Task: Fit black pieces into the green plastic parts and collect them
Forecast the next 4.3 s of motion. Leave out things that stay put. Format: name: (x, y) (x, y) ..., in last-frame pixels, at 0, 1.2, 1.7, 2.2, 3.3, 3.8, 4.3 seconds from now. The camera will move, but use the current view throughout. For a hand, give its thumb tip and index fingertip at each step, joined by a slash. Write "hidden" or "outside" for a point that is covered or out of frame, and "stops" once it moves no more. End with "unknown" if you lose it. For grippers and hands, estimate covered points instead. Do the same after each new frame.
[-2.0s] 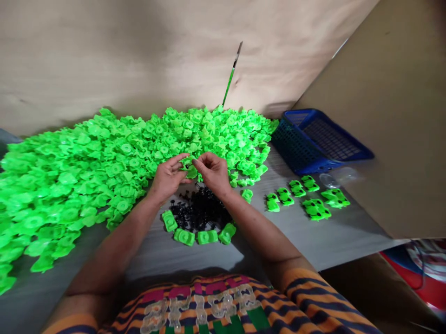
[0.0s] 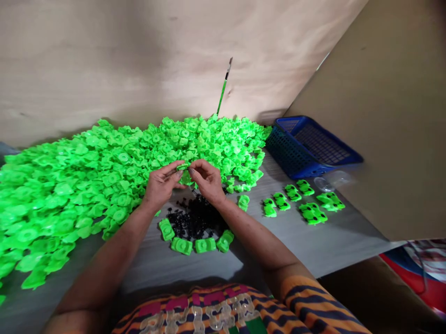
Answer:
green plastic toy part: (185, 173) (168, 164) (173, 169) (179, 170) stops
left hand: (187, 171)/(186, 163) (174, 170)/(170, 154) (176, 171)/(174, 156) (176, 179)/(179, 158) (184, 177)/(180, 156) stops

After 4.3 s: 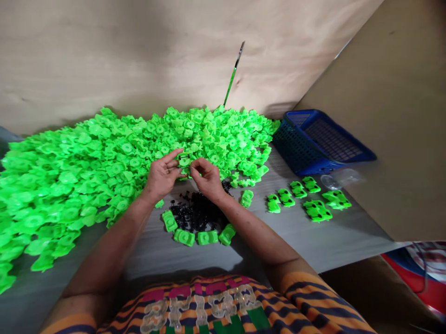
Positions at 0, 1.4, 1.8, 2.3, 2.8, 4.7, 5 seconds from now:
green plastic toy part: (185, 162) (172, 172) (173, 168) (167, 175) hidden hidden hidden
green plastic toy part: hidden (226, 147) (202, 165) (193, 184) (193, 168) (176, 160) (176, 159)
left hand: (186, 171)/(186, 150) (186, 165)/(175, 162) (179, 157)/(177, 157) (181, 161)/(175, 164) (199, 177)/(186, 172) (177, 157)/(172, 159) (178, 158)/(172, 159)
right hand: (187, 167)/(191, 173) (224, 147)/(223, 141) (201, 163)/(197, 160) (185, 175)/(188, 179) (197, 154)/(203, 162) (188, 193)/(186, 190) (190, 190)/(186, 187)

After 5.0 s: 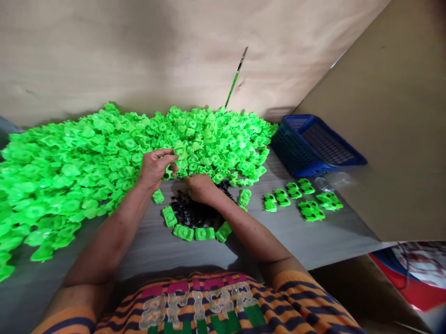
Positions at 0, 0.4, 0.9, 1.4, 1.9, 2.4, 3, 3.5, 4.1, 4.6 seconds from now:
green plastic toy part: (180, 156) (180, 158) (179, 158) (179, 157) (185, 162) (191, 167) (192, 168) (190, 166) stops
left hand: (182, 155)/(176, 156) (180, 157)/(174, 155) (178, 158)/(177, 149) (178, 157)/(177, 150) (181, 161)/(184, 153) (185, 169)/(192, 157) (193, 165)/(192, 158) (192, 163)/(189, 158) (190, 161)/(188, 156) (187, 162)/(188, 156)
right hand: (190, 187)/(187, 185) (190, 191)/(185, 192) (185, 190)/(177, 191) (185, 192)/(181, 198) (194, 165)/(198, 165) (196, 164)/(197, 166) (197, 165)/(194, 166) (193, 163)/(195, 162) (191, 161)/(193, 163) (191, 161)/(194, 157)

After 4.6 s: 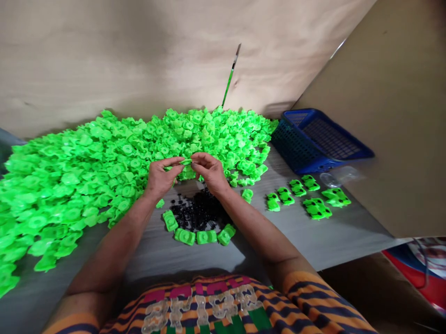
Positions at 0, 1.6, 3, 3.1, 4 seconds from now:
green plastic toy part: (187, 167) (180, 160) (188, 161) (188, 161) (185, 158)
left hand: (184, 165)/(185, 159) (180, 163)/(179, 149) (187, 170)/(187, 151) (188, 169)/(186, 152) (186, 164)/(181, 146)
right hand: (188, 163)/(191, 159) (181, 196)/(176, 198) (194, 167)/(187, 171) (193, 167)/(187, 170) (186, 162)/(192, 163)

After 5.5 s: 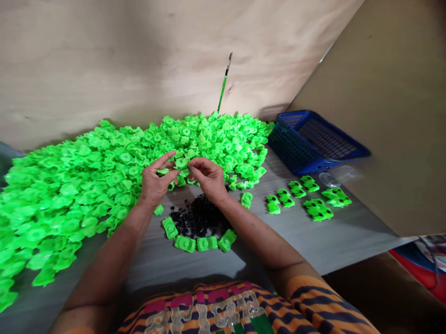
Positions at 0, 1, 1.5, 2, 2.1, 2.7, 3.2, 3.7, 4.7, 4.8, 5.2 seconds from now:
green plastic toy part: (163, 172) (176, 174) (183, 174) (181, 178) (183, 176) (288, 177) (314, 183) (307, 192) stops
green plastic toy part: (181, 163) (184, 169) (185, 172) (182, 176) (184, 174) (289, 174) (314, 181) (307, 190) stops
green plastic toy part: hidden hidden hidden hidden hidden hidden hidden (260, 188) (200, 170) (183, 169) (162, 166)
left hand: (182, 171)/(177, 153) (178, 163)/(176, 157) (180, 167)/(180, 162) unknown
right hand: (185, 167)/(189, 165) (187, 169)/(190, 160) (180, 177)/(182, 167) (180, 179)/(176, 169) (178, 180)/(174, 168) (283, 179)/(279, 166) (314, 183)/(311, 175) (260, 188)/(254, 184) (206, 177)/(212, 176) (185, 179)/(191, 180) (193, 184)/(188, 178)

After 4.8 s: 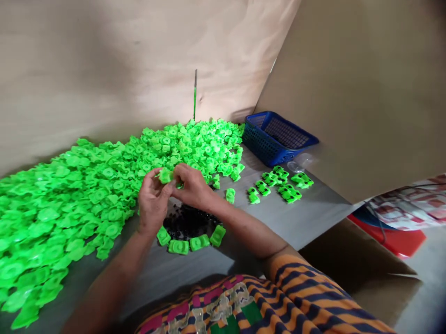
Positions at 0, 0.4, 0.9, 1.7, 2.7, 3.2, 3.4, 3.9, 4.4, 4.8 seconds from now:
green plastic toy part: (166, 175) (145, 175) (154, 180) (167, 186) (177, 190) stops
left hand: (175, 180)/(161, 171) (154, 174)/(144, 168) (160, 178)/(151, 170) (173, 185)/(167, 175) (183, 191)/(176, 179) (180, 196)/(176, 177) (179, 196)/(177, 177) (176, 189)/(177, 180) (174, 185)/(175, 178) (175, 185)/(175, 178)
right hand: (169, 184)/(175, 184) (177, 188)/(173, 183) (189, 201)/(186, 203) (192, 202)/(189, 208) (182, 184)/(189, 181) (178, 184)/(183, 180) (176, 186)/(180, 185) (179, 188)/(178, 189) (177, 186)/(179, 187) (177, 184)/(179, 187)

